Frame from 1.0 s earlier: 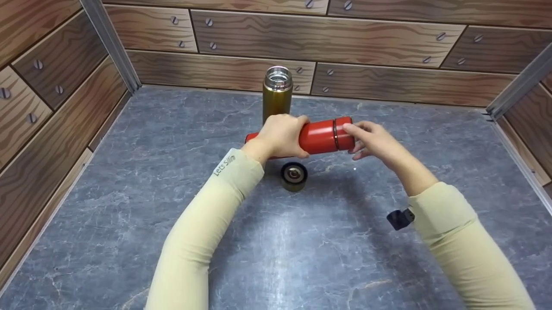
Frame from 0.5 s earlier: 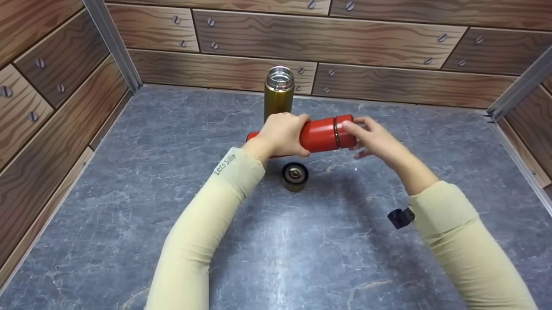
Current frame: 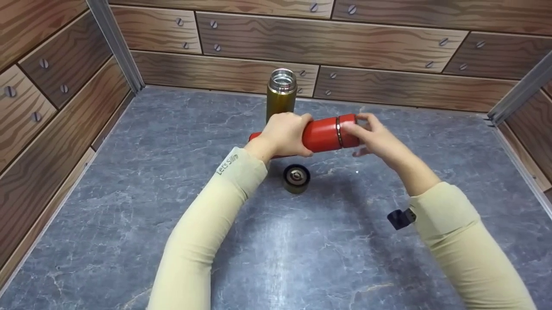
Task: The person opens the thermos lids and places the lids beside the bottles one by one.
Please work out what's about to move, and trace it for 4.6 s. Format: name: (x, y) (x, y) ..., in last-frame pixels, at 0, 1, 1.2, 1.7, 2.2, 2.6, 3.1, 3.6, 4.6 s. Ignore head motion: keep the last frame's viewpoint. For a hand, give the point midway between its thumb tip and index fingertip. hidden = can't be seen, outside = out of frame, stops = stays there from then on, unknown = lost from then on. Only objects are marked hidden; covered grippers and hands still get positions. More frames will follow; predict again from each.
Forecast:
red thermos lid: (349, 131) (348, 130) (348, 133) (349, 133) (351, 133) (364, 142) (357, 162) (348, 169) (348, 177)
right hand: (353, 127) (353, 128) (352, 126) (348, 129) (352, 131) (363, 145) (359, 166) (352, 174) (355, 180)

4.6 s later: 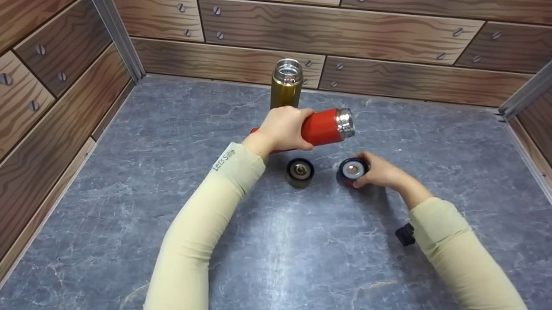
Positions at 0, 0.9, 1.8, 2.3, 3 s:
red thermos bottle: (304, 131) (310, 125) (346, 105) (349, 110) (355, 114)
left hand: (321, 137) (324, 129) (356, 105) (358, 110) (363, 113)
right hand: (359, 175) (371, 167) (382, 165) (387, 166) (388, 168)

